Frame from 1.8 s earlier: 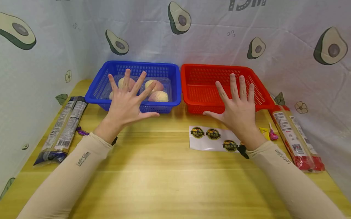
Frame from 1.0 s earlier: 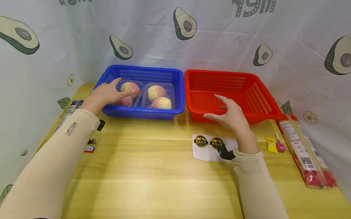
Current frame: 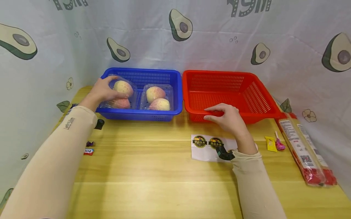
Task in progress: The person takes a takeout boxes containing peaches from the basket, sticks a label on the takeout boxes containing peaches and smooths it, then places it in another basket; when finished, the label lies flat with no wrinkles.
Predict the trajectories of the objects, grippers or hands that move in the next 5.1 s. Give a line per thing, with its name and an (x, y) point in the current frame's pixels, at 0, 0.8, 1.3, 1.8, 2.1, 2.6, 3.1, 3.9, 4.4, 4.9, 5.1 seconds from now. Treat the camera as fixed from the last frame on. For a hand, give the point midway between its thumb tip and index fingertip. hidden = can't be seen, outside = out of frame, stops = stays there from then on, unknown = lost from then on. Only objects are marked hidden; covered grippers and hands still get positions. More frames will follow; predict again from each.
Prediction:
clear plastic box of two peaches: (120, 94) (150, 131) (163, 153) (163, 150) stops
round black and gold label: (200, 142) (200, 142) (200, 142) (200, 142) (200, 142) (200, 142) (199, 140) (200, 141) (198, 135) (168, 141) (166, 144)
left hand: (128, 85) (157, 122) (170, 144) (162, 140) (157, 146) (156, 144) (157, 143) stops
right hand: (212, 115) (212, 114) (212, 114) (212, 114) (209, 121) (205, 142) (206, 142) (208, 139) (205, 131) (176, 138) (173, 139)

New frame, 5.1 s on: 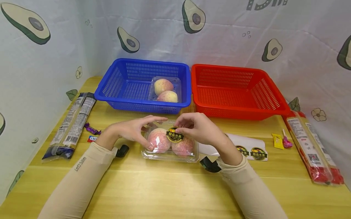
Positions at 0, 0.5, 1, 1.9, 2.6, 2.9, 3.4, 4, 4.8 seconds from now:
clear plastic box of two peaches: (171, 142) (171, 141) (171, 141) (172, 139) (172, 139) (172, 139) (194, 103) (218, 84) (211, 90)
round black and gold label: (175, 135) (174, 136) (174, 136) (175, 135) (174, 136) (172, 138) (202, 100) (218, 77) (213, 86)
left hand: (166, 134) (166, 134) (167, 133) (157, 120) (112, 85) stops
right hand: (182, 132) (179, 134) (182, 139) (189, 135) (189, 137) (189, 138) (217, 105) (231, 79) (228, 92)

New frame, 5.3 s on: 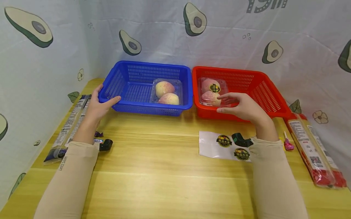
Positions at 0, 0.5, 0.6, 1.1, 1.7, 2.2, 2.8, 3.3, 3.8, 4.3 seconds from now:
clear plastic box of two peaches: (167, 92) (167, 92) (167, 92) (167, 92) (167, 90) (170, 68) (173, 139) stops
right hand: (225, 104) (224, 110) (223, 110) (223, 110) (223, 110) (223, 110) (223, 111) (222, 124) (226, 140) (230, 140)

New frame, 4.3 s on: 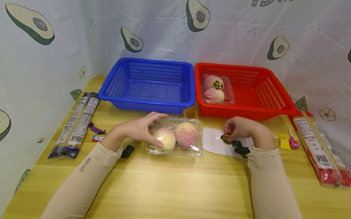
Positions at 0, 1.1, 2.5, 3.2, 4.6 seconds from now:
clear plastic box of two peaches: (175, 136) (175, 138) (176, 139) (176, 137) (208, 104)
round black and gold label: (227, 138) (182, 131) (183, 132) (183, 132) (220, 101)
left hand: (172, 132) (172, 131) (172, 132) (143, 97) (120, 87)
right hand: (234, 138) (188, 129) (190, 136) (193, 133) (234, 100)

